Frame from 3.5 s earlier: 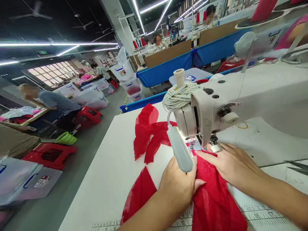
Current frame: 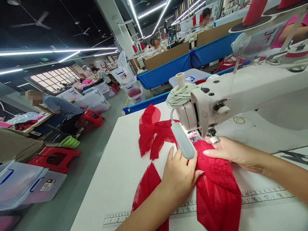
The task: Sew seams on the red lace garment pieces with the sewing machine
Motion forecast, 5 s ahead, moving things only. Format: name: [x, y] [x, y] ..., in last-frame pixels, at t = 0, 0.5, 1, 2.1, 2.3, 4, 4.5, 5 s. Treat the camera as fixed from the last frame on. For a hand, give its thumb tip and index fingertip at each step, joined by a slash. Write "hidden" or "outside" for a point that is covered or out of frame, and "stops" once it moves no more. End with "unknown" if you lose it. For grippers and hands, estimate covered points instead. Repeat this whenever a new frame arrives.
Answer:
red lace and mesh garment piece: [217, 182] [217, 179] [218, 179] [217, 178] [217, 179] [217, 174] stops
left hand: [203, 169]/[197, 152] [207, 174]/[198, 153] [208, 174]/[199, 153] [212, 179]/[198, 151] [212, 179]/[198, 151] [216, 188]/[200, 154] [218, 190]/[200, 154] [217, 187]/[199, 153]
right hand: [201, 150]/[193, 148] [208, 149]/[197, 142] [210, 149]/[201, 152] [210, 147]/[206, 153] [210, 146]/[205, 151] [207, 146]/[214, 154] stops

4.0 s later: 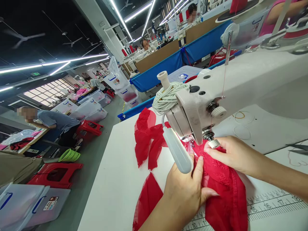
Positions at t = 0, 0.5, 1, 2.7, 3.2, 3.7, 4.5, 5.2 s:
red lace and mesh garment piece: [222, 182] [225, 182] [224, 183] [217, 179] [213, 178] [216, 179] [220, 181] [223, 187]
left hand: [224, 199]/[201, 158] [226, 202]/[201, 159] [224, 199]/[200, 157] [216, 183]/[197, 153] [188, 161]/[191, 169] [186, 164]/[191, 172] [199, 167]/[197, 161] [212, 181]/[197, 158]
right hand: [208, 149]/[216, 158] [208, 148]/[218, 155] [207, 147]/[217, 155] [206, 150]/[205, 151] [202, 155]/[200, 154] [206, 155]/[203, 150] [206, 154]/[206, 159] [210, 156]/[203, 159]

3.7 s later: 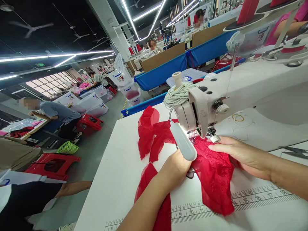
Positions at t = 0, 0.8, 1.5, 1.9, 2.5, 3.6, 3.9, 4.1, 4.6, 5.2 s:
red lace and mesh garment piece: [214, 171] [218, 174] [219, 180] [219, 181] [220, 178] [219, 176] stops
left hand: [187, 158]/[191, 166] [199, 160]/[198, 156] [210, 173]/[197, 154] [211, 176]/[197, 154] [211, 179]/[199, 153] [211, 176]/[197, 150] [210, 176]/[198, 151] stops
right hand: [206, 150]/[203, 146] [206, 150]/[205, 155] [209, 152]/[202, 155] [210, 153]/[201, 151] [214, 153]/[222, 159] [213, 150]/[215, 155] [213, 149]/[217, 154] [213, 148]/[215, 154] [212, 147]/[208, 152] [211, 147]/[209, 152]

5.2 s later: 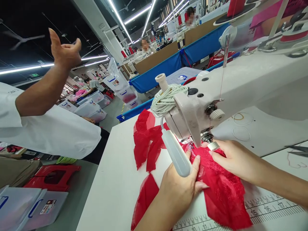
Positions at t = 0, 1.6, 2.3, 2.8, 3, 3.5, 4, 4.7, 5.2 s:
red lace and mesh garment piece: [221, 184] [219, 183] [214, 182] [212, 182] [212, 181] [216, 184] stops
left hand: [209, 187]/[197, 157] [185, 158]/[191, 160] [192, 152]/[182, 153] unknown
right hand: [211, 152]/[209, 158] [211, 152]/[215, 160] [209, 154]/[203, 158] [211, 155]/[197, 153] [211, 155]/[198, 152] [208, 155]/[208, 163] unknown

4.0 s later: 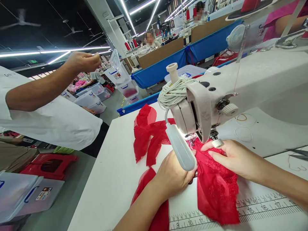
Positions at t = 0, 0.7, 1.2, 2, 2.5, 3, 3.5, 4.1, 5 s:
left hand: [195, 164]/[197, 156] [204, 178]/[197, 155] [204, 179]/[197, 157] [205, 180]/[198, 155] [204, 180]/[199, 153] [203, 179]/[198, 153] [205, 179]/[196, 151] [201, 172]/[195, 153] [190, 159]/[191, 163]

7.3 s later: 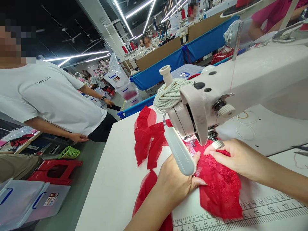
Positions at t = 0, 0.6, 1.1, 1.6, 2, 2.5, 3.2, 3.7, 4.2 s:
left hand: [212, 187]/[199, 154] [211, 185]/[198, 154] [210, 183]/[198, 154] [211, 186]/[197, 156] [211, 186]/[197, 157] [212, 186]/[198, 156] [211, 185]/[198, 155] [211, 183]/[197, 154] [208, 182]/[197, 152]

